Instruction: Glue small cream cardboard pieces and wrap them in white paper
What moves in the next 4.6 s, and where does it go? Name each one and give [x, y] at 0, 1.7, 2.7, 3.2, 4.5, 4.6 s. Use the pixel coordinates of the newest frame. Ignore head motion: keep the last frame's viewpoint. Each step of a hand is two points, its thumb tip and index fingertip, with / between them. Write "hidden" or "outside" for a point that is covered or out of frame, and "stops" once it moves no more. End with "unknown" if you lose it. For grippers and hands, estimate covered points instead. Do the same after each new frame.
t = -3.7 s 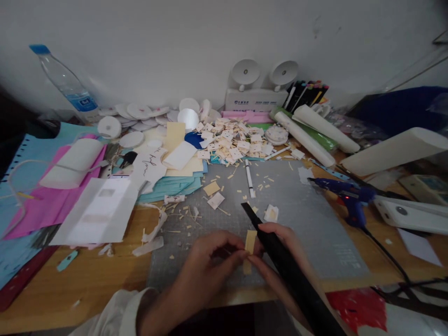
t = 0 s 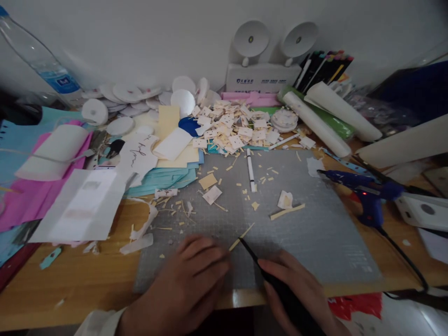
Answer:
black utility knife: [283, 294] [285, 307] [282, 282] [282, 282] [254, 276] [244, 273]
thin cream cardboard strip: [237, 243] [240, 241] [239, 243] [237, 246] [213, 253] [209, 257]
left hand: [219, 275]/[236, 265] [230, 283]/[239, 247] [223, 255]/[226, 258] [220, 259]/[226, 258] [208, 258]/[212, 257] [205, 258]/[210, 263]
right hand: [271, 277]/[258, 264] [273, 288]/[258, 277] [262, 247]/[258, 234] [259, 236]/[257, 232] [233, 251]/[233, 254] [225, 254]/[224, 257]

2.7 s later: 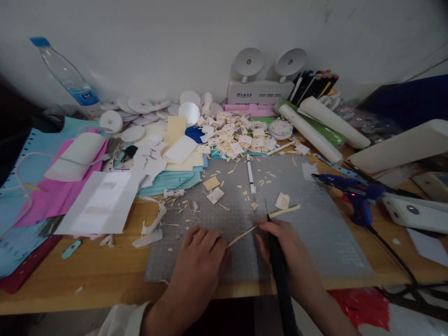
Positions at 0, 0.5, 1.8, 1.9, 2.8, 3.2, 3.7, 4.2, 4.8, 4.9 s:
black utility knife: [279, 271] [278, 270] [252, 262] [243, 259] [254, 257] [260, 260] [270, 262] [275, 258] [329, 250] [345, 243]
thin cream cardboard strip: [240, 237] [238, 240] [217, 244] [213, 247] [197, 232] [210, 240] [226, 251] [226, 246] [222, 238] [221, 237]
thin cream cardboard strip: hidden hidden hidden hidden [224, 238] [222, 249] [231, 251] [231, 247] [226, 242] [226, 242]
left hand: [226, 248]/[228, 251] [223, 251]/[228, 251] [213, 249]/[216, 248] [210, 249]/[214, 253] [199, 234]/[205, 228] [225, 257]/[223, 253] [228, 251]/[231, 254] [223, 245]/[218, 251] [215, 236]/[212, 246] [215, 237]/[212, 246]
right hand: [261, 241]/[257, 229] [258, 231]/[256, 227] [235, 243]/[234, 243] [228, 245]/[226, 245] [230, 235]/[236, 229] [229, 249]/[241, 237] [237, 249]/[247, 238] [240, 246]/[252, 235] [295, 231]/[298, 223] [315, 233]/[311, 222]

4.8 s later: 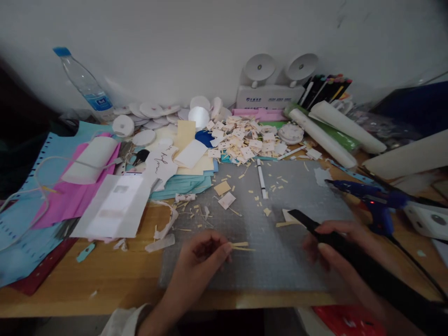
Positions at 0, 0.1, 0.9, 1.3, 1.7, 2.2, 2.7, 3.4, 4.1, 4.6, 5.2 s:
black utility knife: [357, 261] [374, 255] [273, 172] stops
wide cream cardboard strip: [290, 223] [290, 223] [290, 223] [290, 223] [284, 212] stops
thin cream cardboard strip: [238, 245] [237, 244] [236, 249] [238, 249] [233, 235] [228, 208] [230, 216] [228, 221] [230, 217] [224, 222] [222, 228]
thin cream cardboard strip: [243, 249] [243, 249] [240, 254] [242, 254] [237, 240] [228, 211] [231, 216] [230, 222] [232, 218] hidden hidden
left hand: [231, 243]/[228, 253] [231, 243]/[227, 252] [230, 250]/[225, 257] [231, 249]/[227, 258] [226, 234]/[221, 244] [223, 206]/[225, 215] [226, 218]/[227, 227] [230, 227]/[231, 228] [226, 217]/[224, 227] [229, 223]/[226, 235] [229, 228]/[227, 241]
right hand: [317, 239]/[318, 231] [338, 243]/[333, 231] [278, 178]/[278, 172] [298, 226]/[289, 213] [289, 208]/[280, 198] [231, 212]/[237, 217] [233, 217]/[236, 218] [231, 223]/[237, 224] [233, 223]/[238, 223] [229, 228]/[235, 228] [233, 229]/[234, 232]

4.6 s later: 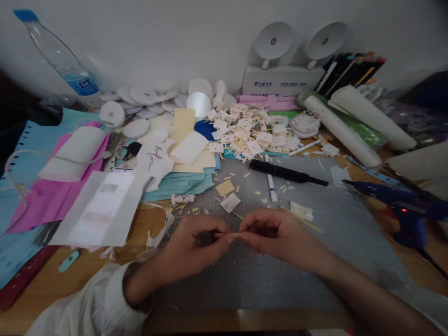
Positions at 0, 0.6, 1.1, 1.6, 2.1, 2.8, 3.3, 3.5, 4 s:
thin cream cardboard strip: [228, 234] [225, 241] [225, 242] [219, 220] [206, 200] [205, 201] [209, 202] [220, 215] hidden
small white paper-wrapped rectangle: [230, 203] [230, 203] [230, 203] [230, 203] [230, 203] [235, 198] [243, 221] stops
left hand: [234, 236]/[230, 249] [234, 242]/[231, 257] [236, 244]/[232, 263] [223, 221]/[223, 234] [210, 204]/[217, 208] [206, 202]/[212, 207] [211, 205]/[219, 209] [223, 216]/[226, 222] [226, 226]/[232, 227]
right hand: [234, 243]/[241, 241] [238, 243]/[239, 246] [243, 247]/[242, 252] [263, 257]/[251, 264] [246, 160]/[239, 151] [243, 205]/[229, 188] [254, 233]/[241, 211] [256, 233]/[246, 213] [249, 211]/[248, 216]

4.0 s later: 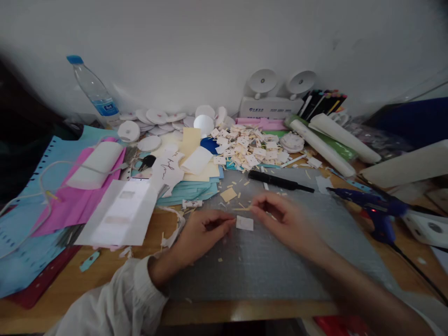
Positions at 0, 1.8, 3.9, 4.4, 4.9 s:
blue hot glue gun: [374, 207] [428, 178] [303, 213] [335, 208] [371, 201]
left hand: [234, 222]/[238, 225] [230, 213]/[232, 214] [235, 219]/[237, 226] [231, 213]/[230, 212] [232, 216]/[230, 216]
right hand: [251, 208]/[251, 213] [378, 188]/[397, 188] [281, 212]/[286, 207] unknown

